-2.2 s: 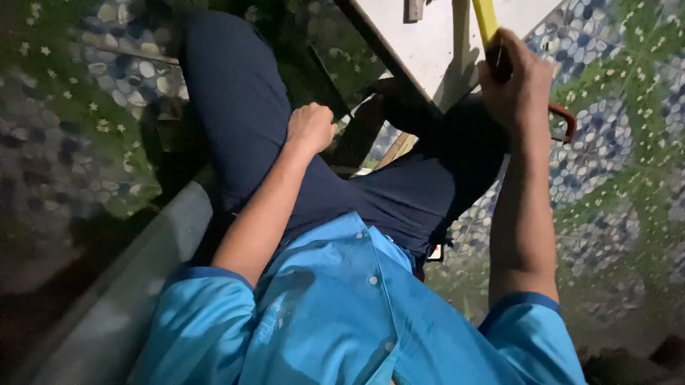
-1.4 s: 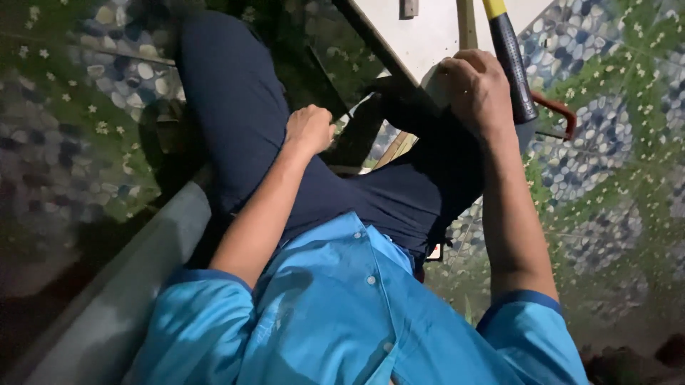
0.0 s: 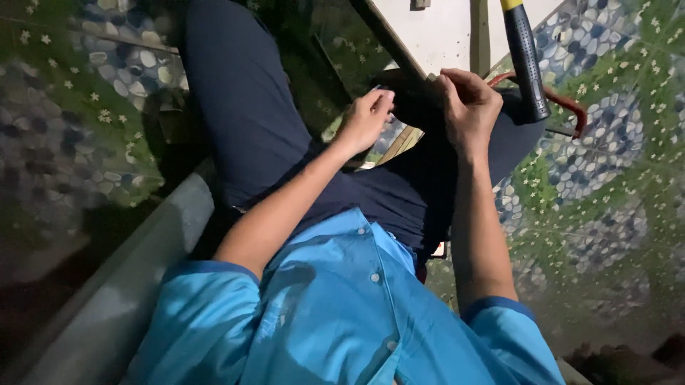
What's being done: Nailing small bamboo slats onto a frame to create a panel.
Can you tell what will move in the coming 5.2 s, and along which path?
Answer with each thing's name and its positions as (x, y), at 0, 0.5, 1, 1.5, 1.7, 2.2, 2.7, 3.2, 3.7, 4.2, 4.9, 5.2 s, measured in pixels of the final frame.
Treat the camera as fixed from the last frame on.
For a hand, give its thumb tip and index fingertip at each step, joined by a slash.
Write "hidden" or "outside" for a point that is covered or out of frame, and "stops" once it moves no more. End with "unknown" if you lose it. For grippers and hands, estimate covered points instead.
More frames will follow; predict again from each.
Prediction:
left hand: (391, 95)/(396, 101) (420, 80)/(426, 80) (426, 77)/(436, 84) (432, 77)/(434, 78) (431, 74)/(435, 76) (431, 74)/(438, 81) (433, 74)/(435, 78) (439, 66)/(423, 75) (438, 63)/(402, 68) (431, 56)/(423, 75) (393, 77)/(402, 87) (381, 83)/(387, 93)
right hand: (442, 77)/(441, 74) (438, 73)/(437, 72) (438, 71)/(439, 73) (440, 72)/(441, 71) (440, 71)/(442, 73) (443, 69)/(443, 76) (445, 69)/(446, 75) (447, 69)/(447, 72) (449, 68)/(451, 68) (446, 70)/(455, 74) (447, 68)/(450, 73) (457, 70)/(451, 59)

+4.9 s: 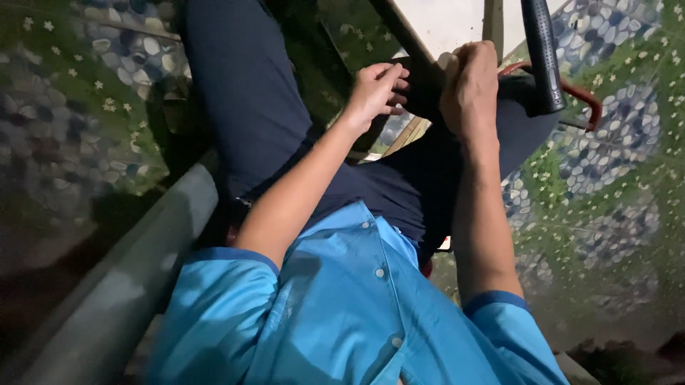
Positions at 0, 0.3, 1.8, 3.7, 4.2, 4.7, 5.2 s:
claw hammer with yellow and black handle: (533, 4) (533, 4) (533, 4) (530, 19) (510, 66) (477, 145) (464, 132)
left hand: (400, 67)/(408, 77) (387, 73)/(393, 84) (434, 67)/(440, 69) (437, 78)/(444, 52) (447, 81)/(427, 86) (420, 71)/(450, 56) (451, 87)/(449, 52)
right hand: (457, 57)/(460, 62) (468, 59)/(462, 47) (438, 63)/(448, 60) outside (522, 80)/(510, 72) (483, 163)/(483, 144) (478, 149)/(477, 130)

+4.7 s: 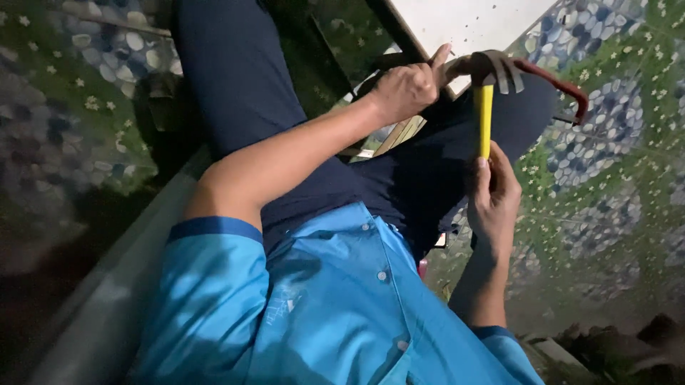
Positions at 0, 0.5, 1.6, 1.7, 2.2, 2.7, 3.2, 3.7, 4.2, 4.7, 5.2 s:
claw hammer with yellow and black handle: (483, 144) (480, 131) (485, 132) (481, 131) stops
left hand: (417, 66)/(447, 51) (448, 83)/(447, 47) (450, 83)/(445, 46) (449, 86)/(444, 45) (451, 86)/(446, 44) (451, 85)/(444, 45) (453, 86)/(445, 42) (449, 85)/(443, 45) (454, 84)/(446, 43) stops
right hand: (482, 160)/(481, 141) (477, 146)/(475, 127) (482, 149)/(485, 130) (480, 147)/(478, 128) (480, 145)/(483, 125) (476, 145)/(475, 126) (478, 145)/(478, 126) (478, 146)/(479, 127) (480, 146)/(481, 126) (475, 148)/(472, 130) (476, 148)/(476, 126)

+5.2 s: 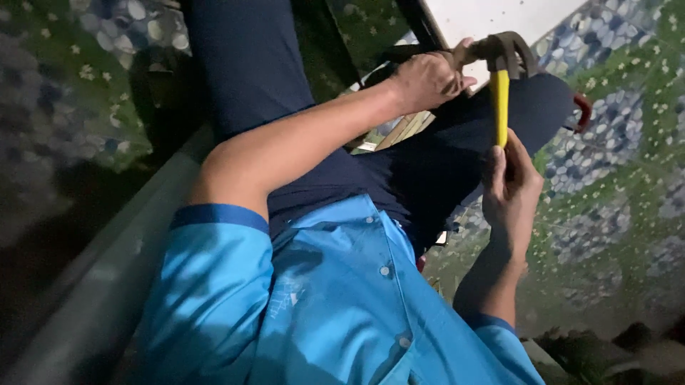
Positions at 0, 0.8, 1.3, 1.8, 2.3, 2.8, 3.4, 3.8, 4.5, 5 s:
claw hammer with yellow and black handle: (501, 133) (497, 132) (498, 134) (499, 131) (502, 132) (500, 132) (500, 130) (500, 129) (508, 135) (538, 72)
right hand: (498, 149)/(498, 126) (495, 148)/(497, 127) (495, 150)/(500, 128) (494, 146)/(496, 127) (499, 146)/(494, 130) (496, 146)/(485, 140) (499, 149)/(503, 128) (496, 145)/(500, 126) (506, 152)/(506, 131) (532, 89)/(546, 69)

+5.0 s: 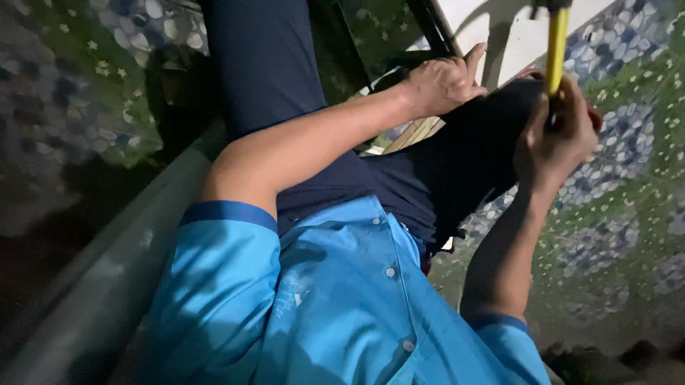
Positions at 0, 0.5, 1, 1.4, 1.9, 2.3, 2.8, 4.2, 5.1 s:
claw hammer with yellow and black handle: (553, 78) (561, 2) stops
flat bamboo slat: hidden hidden hidden hidden hidden hidden (450, 37) outside (449, 114)
left hand: (485, 89)/(482, 44) (482, 86)/(481, 46) (459, 66)/(482, 40) (454, 75)/(483, 41) (474, 18)/(476, 21) (472, 29)/(479, 21) (456, 39)/(459, 26) outside (471, 100)/(446, 111)
right hand: (547, 94)/(561, 75) (552, 4)/outside (494, 47)/(492, 54) (497, 48)/(493, 45) (468, 26)/(470, 27) (481, 33)/(474, 31) (452, 49)/(458, 48) outside (531, 59)/(527, 60)

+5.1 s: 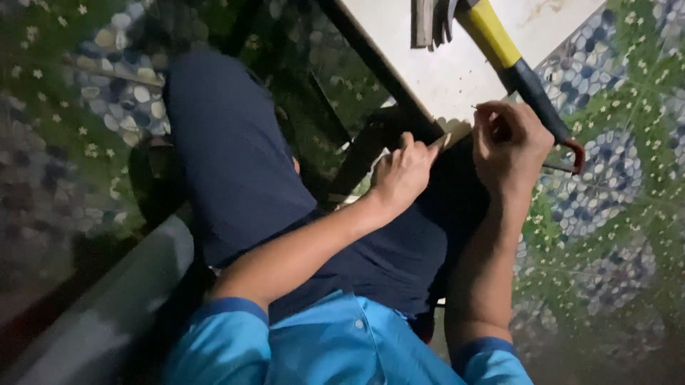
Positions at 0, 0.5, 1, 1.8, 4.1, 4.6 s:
flat bamboo slat: (420, 163) (424, 156) (424, 163) (426, 181) hidden outside
panel of joined bamboo slats: (423, 19) (423, 19) (423, 19) (423, 19) hidden outside
left hand: (438, 148)/(416, 160) (439, 144)/(422, 150) (429, 168)/(422, 164) (443, 175)/(444, 183) unknown
right hand: (484, 105)/(480, 106) (467, 122)/(468, 118) (468, 119)/(466, 112) (447, 188)/(447, 182) outside outside

